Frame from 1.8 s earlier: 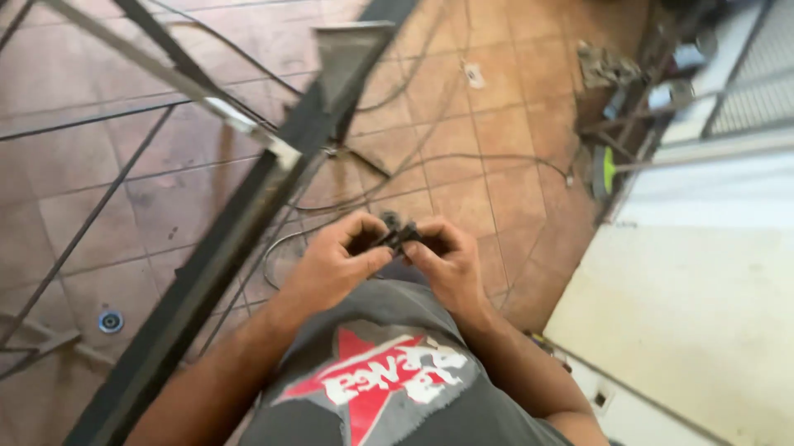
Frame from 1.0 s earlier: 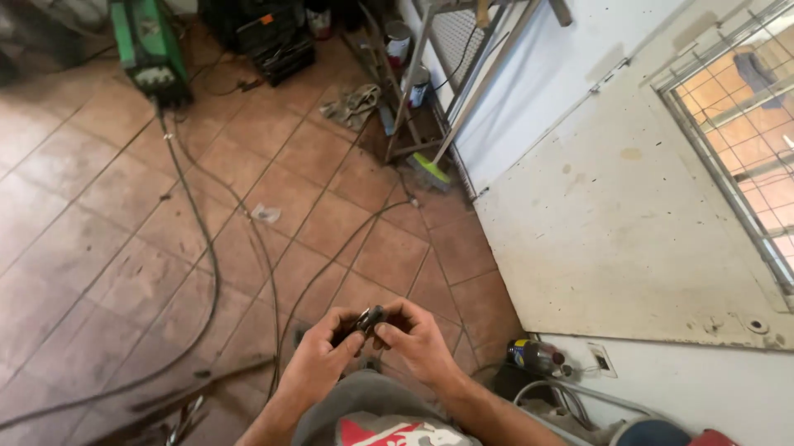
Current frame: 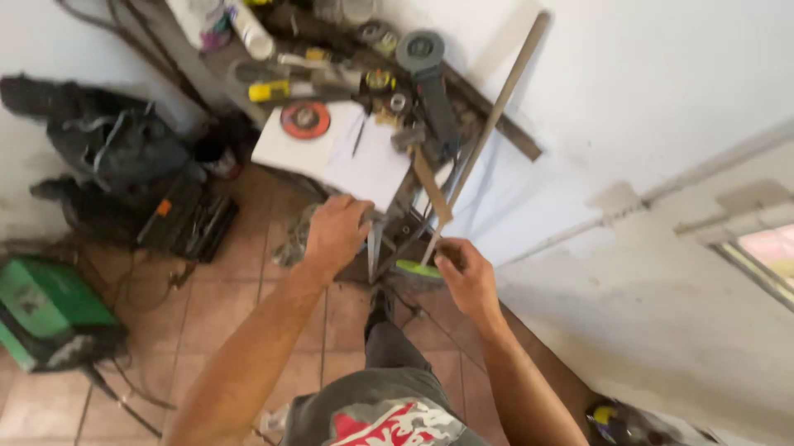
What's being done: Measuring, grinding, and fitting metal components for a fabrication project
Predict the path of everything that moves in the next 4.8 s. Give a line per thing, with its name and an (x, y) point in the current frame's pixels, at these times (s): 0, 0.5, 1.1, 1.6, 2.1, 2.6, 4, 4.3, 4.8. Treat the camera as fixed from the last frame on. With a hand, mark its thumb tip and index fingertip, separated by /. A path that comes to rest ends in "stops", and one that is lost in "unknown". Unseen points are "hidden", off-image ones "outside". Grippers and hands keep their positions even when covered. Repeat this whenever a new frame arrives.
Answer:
small black metal piece: (370, 216) (373, 194) (377, 169) (368, 154) stops
angle grinder: (435, 102) (435, 85) (465, 176) (325, 189) (301, 196) (314, 204) (302, 210) stops
grey flap disc: (421, 51) (421, 51) (507, 107) (376, 159) (325, 143) (341, 151) (328, 171) (327, 173) (323, 177)
grinder lock nut: (421, 48) (421, 48) hidden hidden hidden hidden (252, 112) (250, 112) (238, 100)
left hand: (369, 225)/(368, 209) (380, 178)/(379, 171) (375, 157)/(381, 146) (290, 121)/(344, 143) (319, 176)/(354, 181) (327, 178)/(367, 191) (279, 163)/(336, 172) stops
right hand: (438, 257)/(440, 243) (428, 116)/(456, 93) (441, 216)/(479, 192) (319, 252)/(364, 220) (304, 132)/(335, 105) (327, 127)/(342, 108) (265, 141)/(263, 130) (264, 131)/(264, 113) (248, 121)/(242, 101)

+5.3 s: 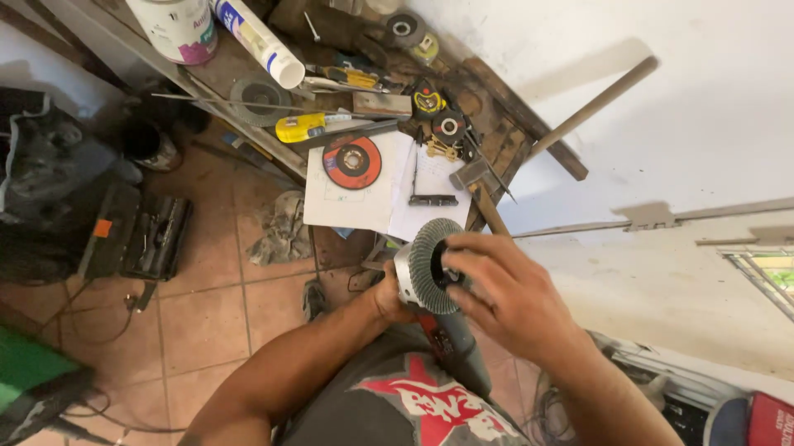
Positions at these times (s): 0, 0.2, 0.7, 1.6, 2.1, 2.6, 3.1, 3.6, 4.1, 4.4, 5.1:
angle grinder: (444, 328) (444, 328) (456, 311) (426, 263) (391, 261) (392, 257) (391, 255) (418, 274) (426, 294) (434, 301) (435, 303)
grey flap disc: (437, 265) (438, 265) (441, 248) (464, 111) stops
small worn cutting disc: (449, 125) (449, 125) (449, 125) (449, 125) (449, 125) (449, 125) (444, 127) (409, 213) (416, 236) (426, 242) (430, 245)
grinder lock nut: (452, 273) (449, 270) hidden hidden hidden hidden hidden hidden hidden (450, 222) (441, 246)
left hand: (393, 264)/(451, 259) (396, 264)/(452, 258) (401, 259)/(452, 247) (347, 260)/(404, 224) (309, 250)/(373, 221) (308, 239)/(375, 215) (315, 229)/(382, 213) (360, 224)/(421, 220) (366, 243)/(434, 252) (380, 244)/(443, 250) (383, 243)/(438, 242)
right hand: (444, 287)/(440, 254) (453, 266)/(439, 251) (474, 217)/(468, 222) (422, 173)/(420, 153) (365, 198)/(367, 152) (395, 148)/(399, 135) (452, 135)/(453, 140) (427, 207)/(424, 202) (457, 217)/(444, 195) (451, 226)/(455, 226) (431, 263)/(451, 231)

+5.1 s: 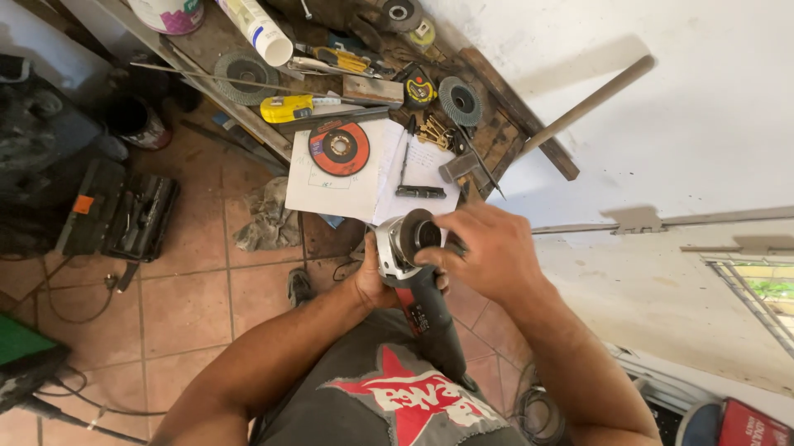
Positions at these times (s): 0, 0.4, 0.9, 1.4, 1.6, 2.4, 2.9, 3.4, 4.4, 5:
small black metal piece: (421, 191) (421, 191) (421, 191) (421, 191) (421, 191) (486, 228) (484, 249) stops
angle grinder: (419, 295) (417, 290) (422, 307) (433, 314) (482, 317) (545, 375) (504, 404) (507, 379) (494, 336) (496, 331)
small worn cutting disc: (418, 235) (416, 232) (427, 252) (458, 256) (508, 258) (584, 338) (547, 367) (526, 329) (494, 277) (496, 274)
grinder lock nut: (427, 235) (421, 231) hidden hidden hidden (580, 334) (543, 366) (520, 327) (489, 279) (491, 276)
left hand: (370, 231)/(427, 233) (376, 224)/(430, 237) (379, 244)/(423, 247) (413, 263)/(442, 262) (489, 315)/(487, 289) (475, 234)/(477, 232) (473, 250)/(476, 242) (469, 253)/(470, 243) (482, 253)/(471, 245) (478, 257)/(471, 246)
right hand: (415, 253)/(437, 221) (426, 294)/(437, 229) (411, 272)/(412, 213) (468, 306)/(503, 243) (448, 344)/(488, 324) (563, 377)/(559, 358) (525, 403)/(521, 391) (541, 365)/(502, 352) (519, 304)/(484, 313) (522, 301)/(486, 309)

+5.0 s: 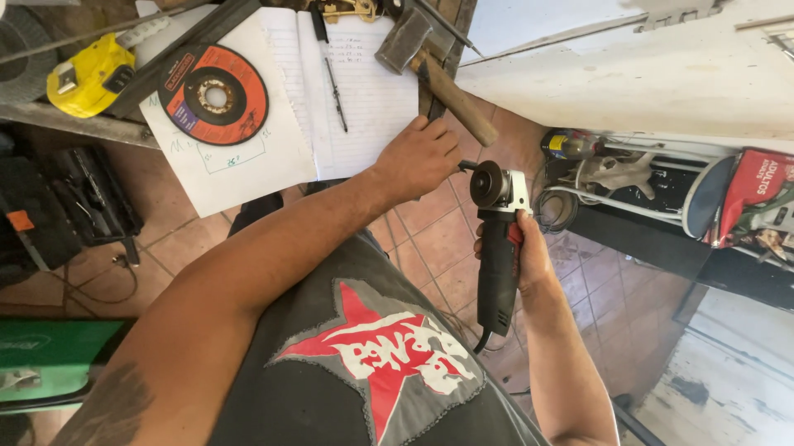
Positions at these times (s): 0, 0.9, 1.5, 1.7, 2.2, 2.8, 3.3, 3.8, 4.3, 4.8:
right hand: (523, 207)/(483, 223) (524, 206)/(481, 223) (524, 203)/(484, 216) (525, 197)/(479, 215) (521, 195)/(481, 213) (514, 180)/(485, 212) (518, 187)/(475, 211) (523, 198)/(478, 215) (520, 212)/(485, 227) (519, 205)/(484, 221)

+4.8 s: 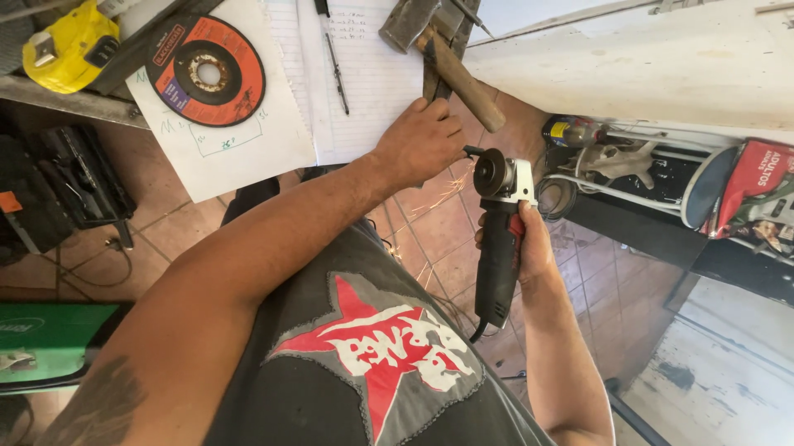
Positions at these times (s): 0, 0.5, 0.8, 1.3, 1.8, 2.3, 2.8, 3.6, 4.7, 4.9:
small worn cutting disc: (490, 172) (492, 169) (491, 167) (491, 167) (510, 172) (497, 176) (488, 172) (488, 165) stops
grinder lock nut: (485, 171) (487, 168) (487, 166) (488, 166) (506, 171) (492, 176) (483, 171) (483, 165) stops
right hand: (524, 195)/(488, 210) (523, 194)/(486, 208) (527, 187)/(484, 204) (525, 188)/(484, 205) (541, 201)/(494, 211) (526, 208)/(497, 211) (516, 198)/(500, 206) (513, 179)/(501, 204) (519, 190)/(490, 199) (517, 185)/(487, 198)

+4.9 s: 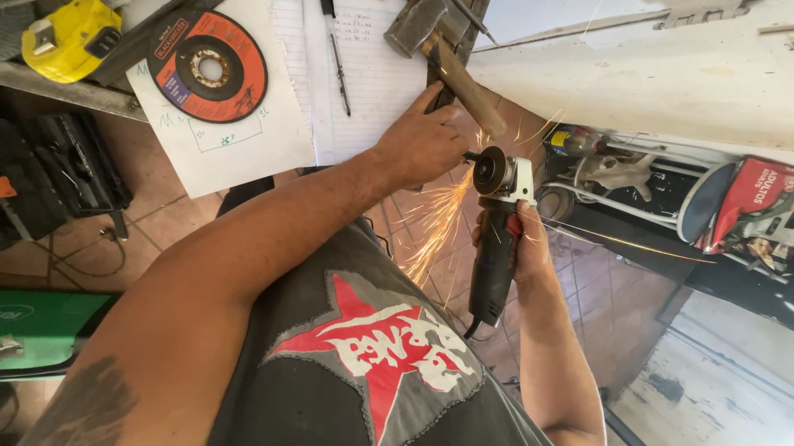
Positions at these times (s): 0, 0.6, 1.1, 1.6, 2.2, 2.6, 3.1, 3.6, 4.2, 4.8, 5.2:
small black metal piece: (470, 156) (471, 156) (470, 156) (470, 155) (470, 156) (470, 158) (472, 157) (472, 157) (471, 158) (471, 153) (470, 181)
small worn cutting disc: (489, 170) (491, 168) (490, 168) (488, 171) (486, 174) (489, 169) (491, 166) (491, 168) (488, 170) (490, 189) (505, 182)
grinder lock nut: (485, 168) (486, 167) (486, 167) (483, 170) (481, 173) (484, 169) (486, 165) (486, 167) (483, 169) (485, 188) (500, 179)
left hand: (464, 159)/(455, 146) (463, 159)/(455, 145) (464, 158)/(454, 145) (465, 159)/(454, 145) (461, 157)/(449, 153) (464, 161)/(454, 148) (465, 158)/(457, 145) (466, 159)/(457, 146) (466, 158)/(456, 144) (466, 156)/(460, 146) (469, 191)/(475, 180)
right hand: (516, 194)/(486, 206) (512, 180)/(493, 205) (510, 181)/(496, 205) (514, 195)/(488, 208) (520, 207)/(482, 207) (509, 187)/(492, 206) (513, 177)/(500, 208) (510, 178)/(499, 210) (509, 185)/(500, 213) (519, 219)/(481, 222) (502, 231)/(499, 215)

